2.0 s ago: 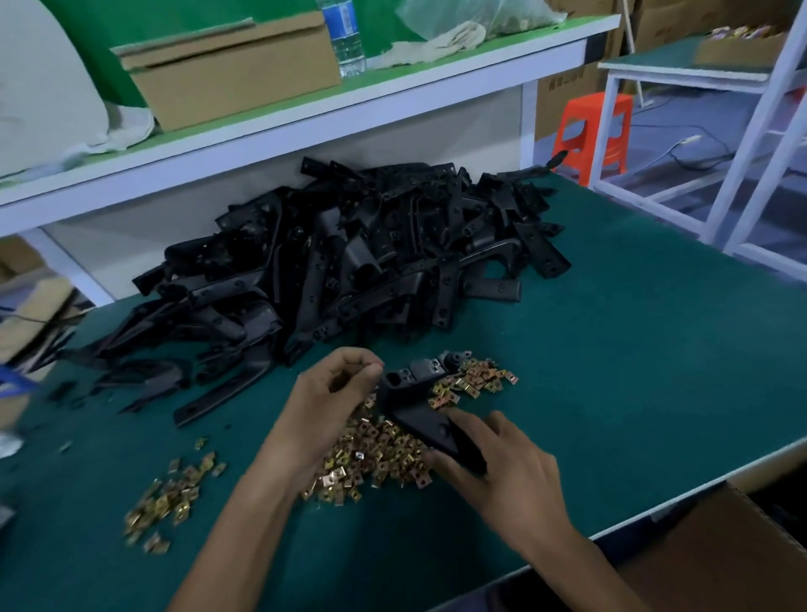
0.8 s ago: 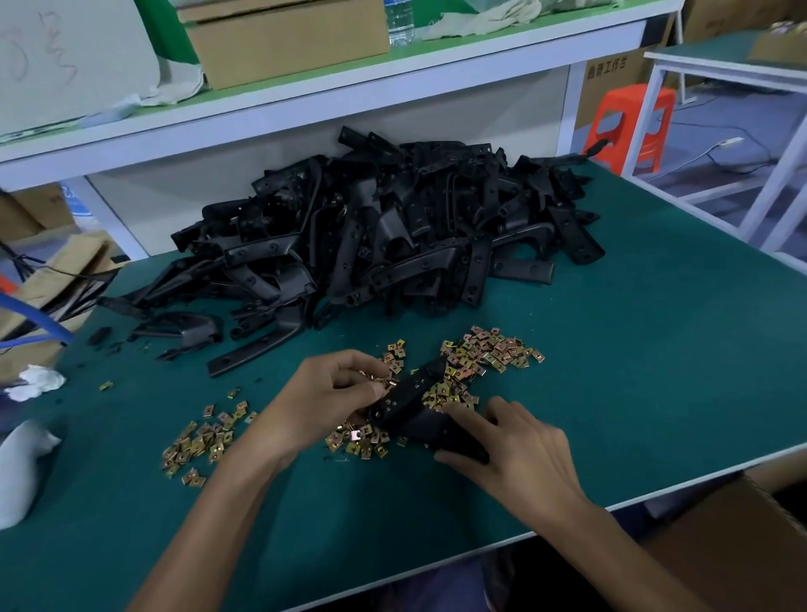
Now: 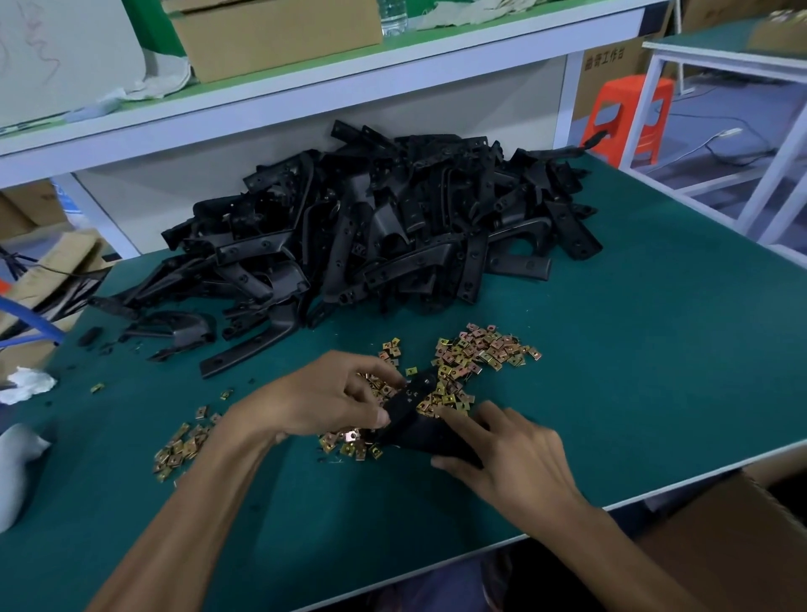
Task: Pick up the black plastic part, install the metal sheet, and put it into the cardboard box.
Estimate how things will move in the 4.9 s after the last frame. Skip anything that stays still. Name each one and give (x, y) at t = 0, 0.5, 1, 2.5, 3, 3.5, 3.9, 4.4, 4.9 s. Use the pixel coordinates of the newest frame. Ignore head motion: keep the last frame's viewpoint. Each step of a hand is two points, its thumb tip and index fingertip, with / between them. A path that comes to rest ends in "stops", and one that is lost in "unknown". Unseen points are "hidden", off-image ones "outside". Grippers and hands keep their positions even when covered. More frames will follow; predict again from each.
black angled plastic part: (422, 427) (428, 398) (417, 425) (422, 418) outside hidden hidden hidden hidden
black angled plastic part: (410, 261) (410, 261) (410, 261) (410, 261) (410, 261) (410, 261) (410, 261) (399, 214) (507, 336)
small brass metal clip: (383, 404) (402, 363) (380, 401) hidden hidden hidden hidden hidden hidden
small brass metal clip: hidden hidden (398, 354) (407, 378) hidden hidden hidden hidden hidden
left hand: (388, 416)/(404, 384) (391, 344)/(390, 348) (396, 349)/(404, 351) (428, 392)/(419, 365) unknown
right hand: (436, 455)/(443, 414) (441, 428)/(459, 393) (435, 452)/(444, 414) (429, 445)/(446, 407) unknown

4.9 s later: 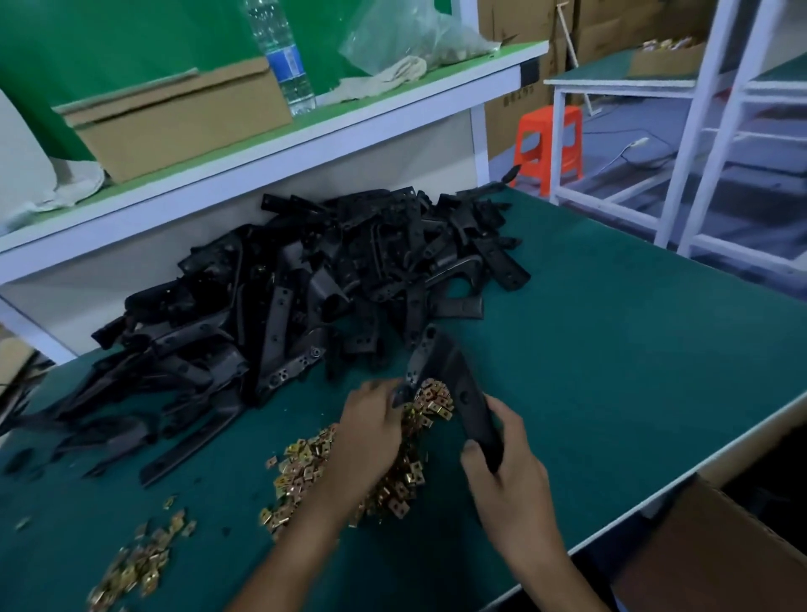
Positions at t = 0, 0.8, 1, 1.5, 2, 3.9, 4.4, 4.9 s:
black angled plastic part: (456, 379) (426, 411) (411, 433) (405, 441) (403, 450) hidden hidden hidden
left hand: (404, 392)/(410, 399) (324, 458)/(335, 455) (309, 511)/(319, 500) (316, 529)/(316, 515) (309, 530)/(313, 512) unknown
right hand: (467, 446)/(478, 399) (432, 467)/(478, 483) (409, 498)/(465, 512) (399, 514)/(462, 520) (396, 531)/(447, 531) unknown

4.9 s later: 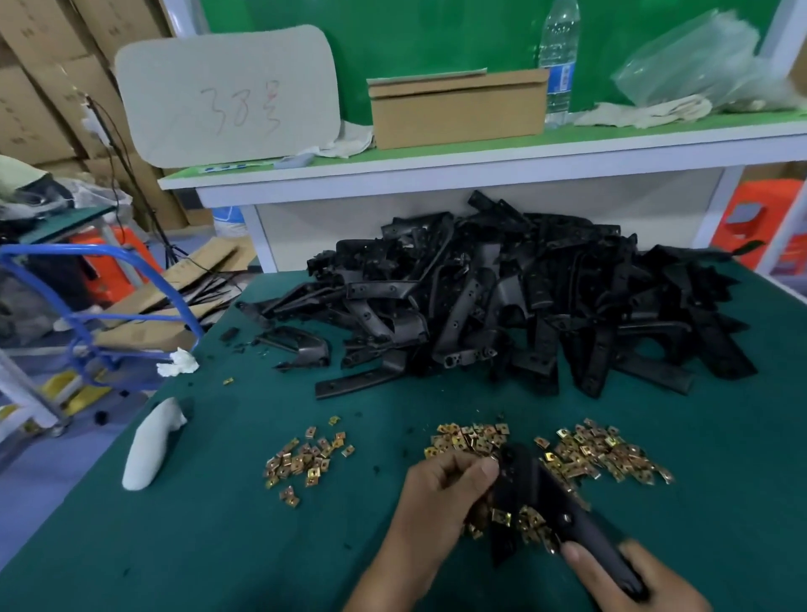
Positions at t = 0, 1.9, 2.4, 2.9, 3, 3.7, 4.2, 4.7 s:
black angled plastic part: (469, 355) (469, 355) hidden hidden hidden (603, 466) (594, 471) (591, 471)
small brass metal clip: hidden hidden hidden hidden hidden hidden (519, 432) (526, 456)

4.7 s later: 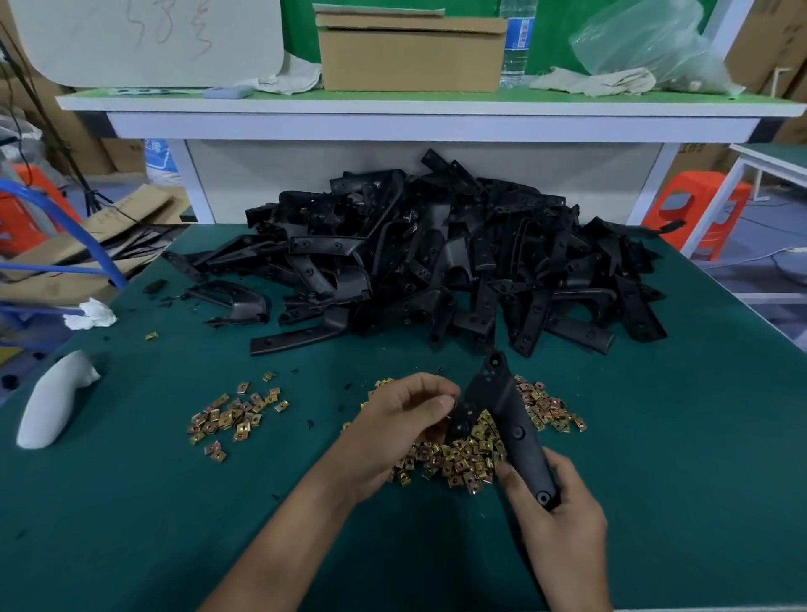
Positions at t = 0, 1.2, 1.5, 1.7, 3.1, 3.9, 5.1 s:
black angled plastic part: (511, 414) (515, 411) (511, 411) (508, 412) (484, 417) (469, 425) hidden
small brass metal clip: (451, 400) (473, 402) (467, 404) (464, 406) (438, 423) (427, 432) hidden
left hand: (449, 401)/(462, 398) (439, 386)/(436, 381) (439, 402)/(428, 394) (435, 404)/(424, 398) (430, 381)/(440, 368) (438, 392)/(440, 365) (461, 381)/(473, 382)
right hand: (498, 473)/(518, 451) (502, 466)/(528, 444) (498, 470)/(519, 450) (495, 470)/(517, 450) (480, 483)/(498, 454) (472, 483)/(488, 445) outside

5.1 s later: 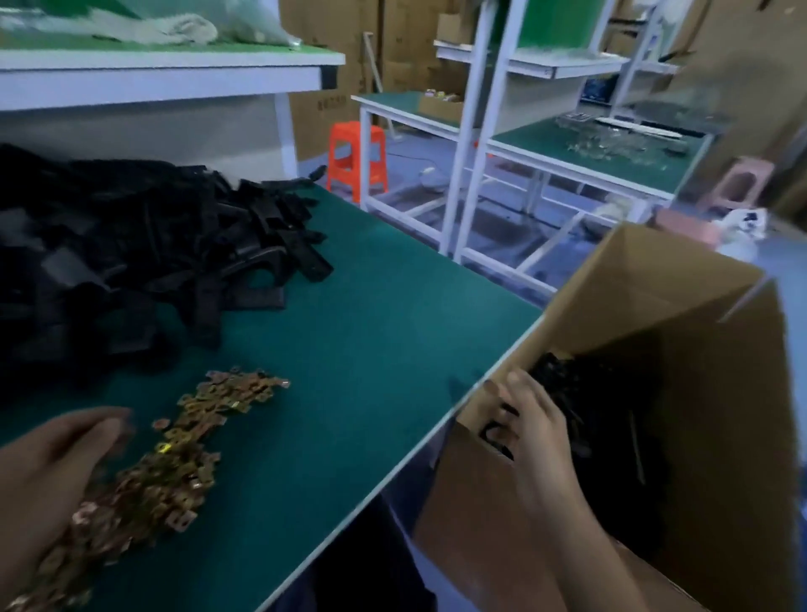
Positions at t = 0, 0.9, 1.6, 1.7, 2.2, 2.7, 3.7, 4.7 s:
black angled plastic part: hidden (57, 280) (280, 373) (288, 367) (246, 392) (239, 405) (159, 413) (190, 425)
small brass metal clip: hidden hidden hidden hidden hidden (109, 442) (129, 478) (39, 492)
left hand: (115, 424)/(134, 415) (103, 305)/(69, 282) (231, 506)/(269, 448) (171, 455)/(195, 411) (129, 421)/(129, 423) (101, 440)/(108, 432) (123, 485)/(133, 464) (32, 496)/(43, 490)
right hand: (508, 377)/(504, 367) (245, 431)/(238, 443) (266, 404)/(244, 401) (275, 400)/(264, 404) (238, 428)/(245, 438) (223, 448)/(237, 439) (130, 480)/(148, 471) (175, 472)/(198, 434)

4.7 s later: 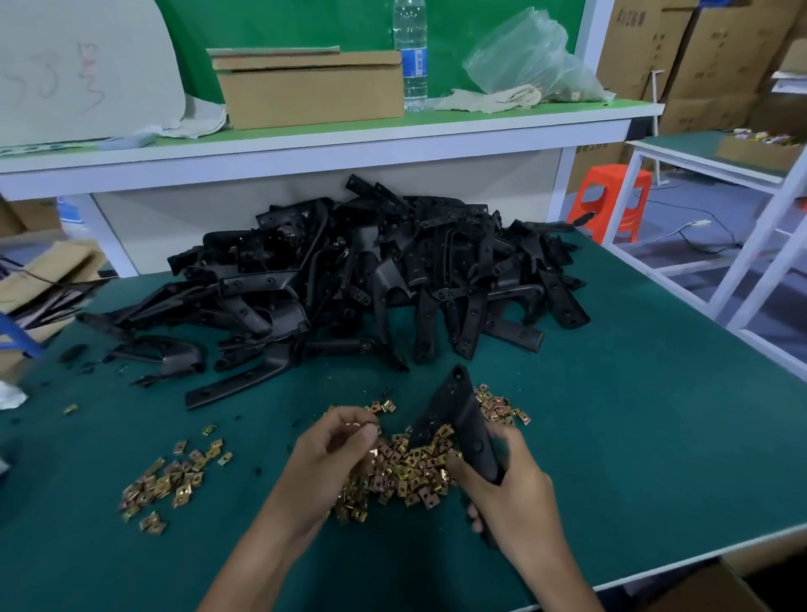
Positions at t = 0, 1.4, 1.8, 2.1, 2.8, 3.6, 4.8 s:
small brass metal clip: (376, 429) (425, 452) (433, 426) (430, 427) (429, 429) (422, 434) (433, 429)
small brass metal clip: hidden hidden hidden hidden hidden (420, 391) (449, 397)
left hand: (372, 429)/(378, 429) (425, 447)/(433, 458) (385, 403)/(383, 390) (393, 402)/(395, 387) (408, 395)/(404, 397) (422, 399)/(428, 388) (437, 391)/(450, 392)
right hand: (449, 460)/(472, 437) (446, 482)/(466, 433) (454, 469)/(479, 430) stops

